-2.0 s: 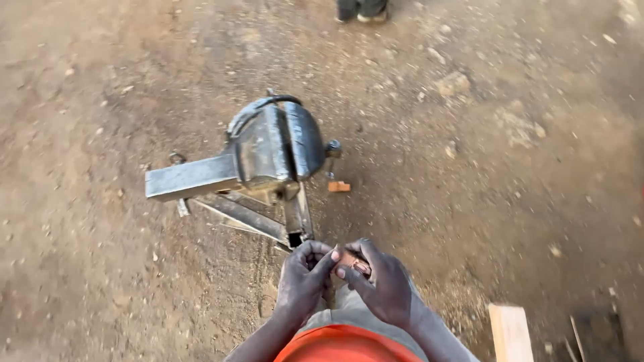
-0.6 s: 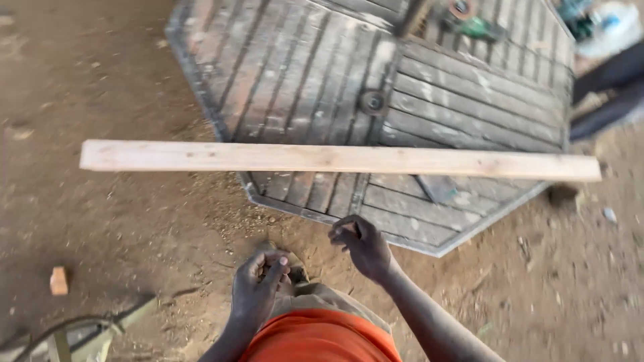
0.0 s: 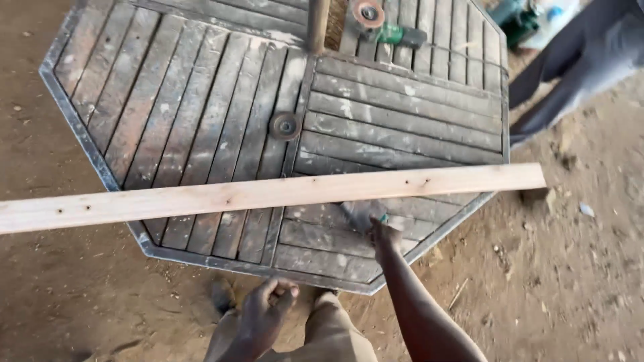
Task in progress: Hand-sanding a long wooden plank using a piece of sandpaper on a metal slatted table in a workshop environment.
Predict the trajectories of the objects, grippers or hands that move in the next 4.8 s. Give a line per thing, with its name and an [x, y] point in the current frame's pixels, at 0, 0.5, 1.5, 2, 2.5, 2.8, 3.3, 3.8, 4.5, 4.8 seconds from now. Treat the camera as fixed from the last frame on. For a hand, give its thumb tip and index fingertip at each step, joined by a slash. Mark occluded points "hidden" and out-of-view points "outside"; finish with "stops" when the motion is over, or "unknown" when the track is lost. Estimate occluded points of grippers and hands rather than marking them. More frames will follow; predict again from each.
small wooden block: hidden hidden hidden [356, 266] [381, 235] [396, 215] hidden hidden hidden hidden
green-backed sandpaper sheet: [364, 214] [367, 215] [352, 255] [350, 230] [363, 230] [374, 209] [363, 223] [376, 246] [369, 246] [365, 255]
left hand: [295, 291]/[296, 292] [367, 257]/[348, 247] [308, 288]/[307, 279] [350, 311]/[329, 236] [335, 236]/[354, 209] [338, 215]/[355, 216] [350, 238]/[351, 213] [365, 244]/[362, 234] [354, 241]/[354, 248] [340, 245]/[347, 255]
right hand: [369, 217]/[373, 229] [373, 234]/[372, 236] [368, 247]/[375, 258] [327, 279]/[330, 271] [407, 207]/[406, 215] [384, 213]/[385, 201] [373, 231]/[376, 224] [377, 251]/[372, 208] [365, 249]/[353, 246] [414, 247]/[388, 234]

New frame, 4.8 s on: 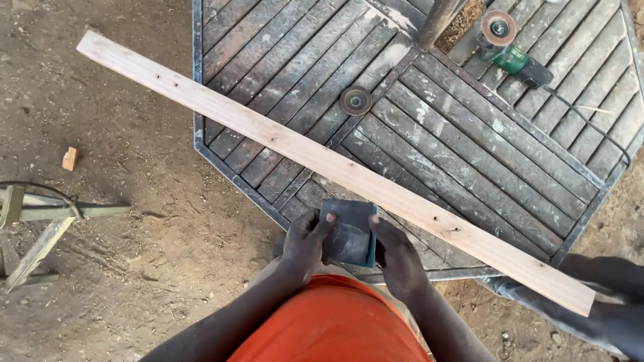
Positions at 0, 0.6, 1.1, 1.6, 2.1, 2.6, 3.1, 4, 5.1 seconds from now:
small wooden block: hidden hidden hidden [353, 263] [356, 250] [362, 206] [366, 186] [364, 191] [371, 173]
green-backed sandpaper sheet: [348, 232] [364, 254] [361, 260] [355, 274] [367, 258] [362, 246] [365, 231] [360, 238] [382, 187]
left hand: [332, 212]/[334, 226] [357, 232]/[354, 216] [353, 222]/[363, 236] [328, 201]/[352, 239] [367, 253]/[356, 212] [365, 218]/[350, 208] [359, 203]/[355, 203] [363, 213]/[352, 196] [265, 97]/[227, 110]
right hand: [394, 250]/[373, 222] [358, 238]/[364, 222] [363, 263]/[361, 228] [362, 257]/[362, 239] [358, 230]/[354, 231] [362, 221]/[364, 206] [375, 189]/[371, 196] [367, 189]/[367, 200] [370, 172]/[368, 164]

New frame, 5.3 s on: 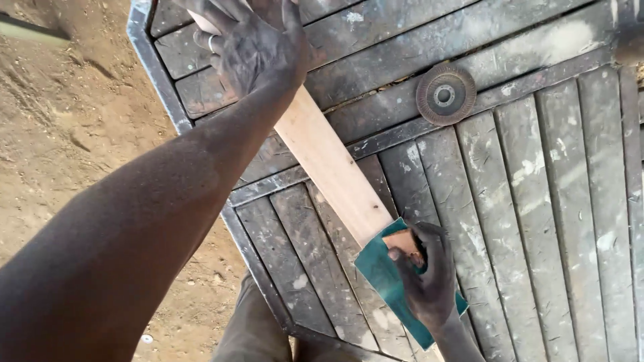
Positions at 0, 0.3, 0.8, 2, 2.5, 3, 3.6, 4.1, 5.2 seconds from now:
small wooden block: [402, 244] [393, 240] [397, 244] [407, 257] [401, 259] [406, 258] [349, 183] [338, 160] [331, 150]
green-backed sandpaper sheet: [404, 285] [402, 279] [407, 286] [412, 291] [402, 291] [407, 291] [364, 225] [350, 203] [337, 196]
left hand: outside [288, 2]/outside [288, 8]/[219, 2] [290, 17]/outside [283, 18]/[234, 0] [285, 13]/outside [270, 23]/outside [278, 35]/outside [273, 9]/outside
right hand: [396, 250]/[410, 226] [399, 252]/[406, 222] [396, 245]/[402, 227] [407, 253]/[414, 254] [405, 256]/[410, 251] [406, 250]/[414, 247] [358, 183]/[368, 189] [347, 163]/[356, 164] [333, 151]/[349, 145]

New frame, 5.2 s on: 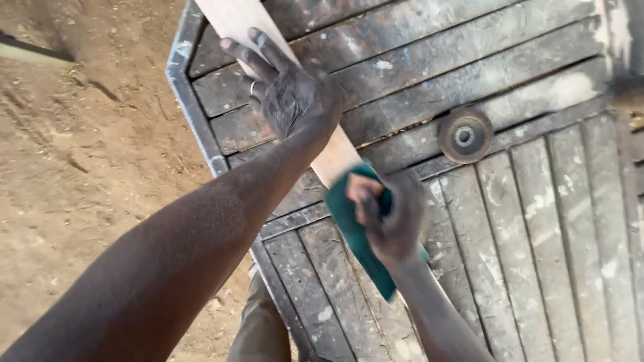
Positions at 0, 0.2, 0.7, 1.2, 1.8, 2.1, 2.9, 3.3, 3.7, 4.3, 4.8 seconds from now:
small wooden block: [363, 189] [396, 239] [330, 149] [332, 140] hidden hidden hidden [311, 139] hidden hidden hidden
green-backed sandpaper sheet: [368, 231] [394, 278] [334, 182] [337, 186] [335, 187] [354, 231] [313, 148] [313, 157] [334, 156] [329, 154] [331, 164]
left hand: [308, 58]/[247, 28] [280, 7]/outside [279, 7]/outside [279, 10]/outside [278, 8]/outside [283, 1]/outside [276, 9]/outside stops
right hand: [368, 191]/[381, 185] [391, 231]/[401, 231] [328, 135]/[345, 136] [340, 105]/[349, 125] [331, 95]/[338, 125] [348, 143]/[349, 161] [331, 81]/[325, 86] [338, 58]/[314, 87] [258, 90]/[275, 121] [255, 93]/[276, 128] [329, 125]/[337, 156]

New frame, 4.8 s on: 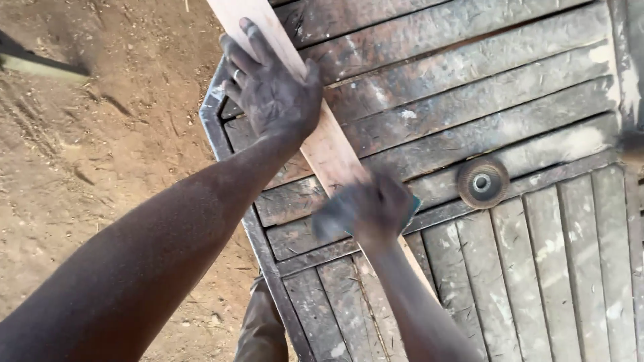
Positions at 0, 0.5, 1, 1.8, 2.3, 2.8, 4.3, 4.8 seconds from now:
small wooden block: hidden hidden [366, 200] [463, 128] [414, 127] hidden [400, 233] [401, 232]
green-backed sandpaper sheet: [357, 213] [343, 161] [356, 141] [387, 108] [387, 108] [378, 103] [380, 254] [381, 261]
left hand: [313, 62]/[241, 23] [314, 60]/[241, 21] [315, 63]/[239, 21] [311, 62]/[240, 22] [312, 60]/[241, 22] [310, 64]/[241, 23] [309, 55]/[241, 22] [303, 22]/outside
right hand: [360, 179]/[364, 206] [376, 177]/[363, 186] [350, 184]/[366, 152] [473, 124]/[458, 134] [416, 118]/[425, 117] [390, 98]/[406, 108] [382, 222]/[400, 216] [383, 222]/[403, 221]

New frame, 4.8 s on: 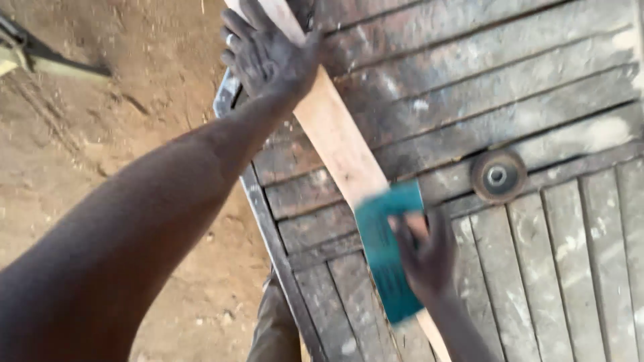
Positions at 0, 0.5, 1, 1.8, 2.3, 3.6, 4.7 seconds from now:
small wooden block: [414, 225] [390, 191] [402, 232] [396, 234] [373, 169] [380, 187] [379, 161]
green-backed sandpaper sheet: [392, 251] [377, 237] [385, 253] [381, 248] [350, 174] [357, 202] [364, 206]
left hand: [315, 16]/outside outside outside outside outside outside outside
right hand: [394, 214]/[416, 214] [372, 187]/[401, 181] [396, 221]/[400, 201] [395, 230]/[411, 213] [371, 173]/[386, 166] [381, 175]/[393, 177] [372, 163]/[390, 161]

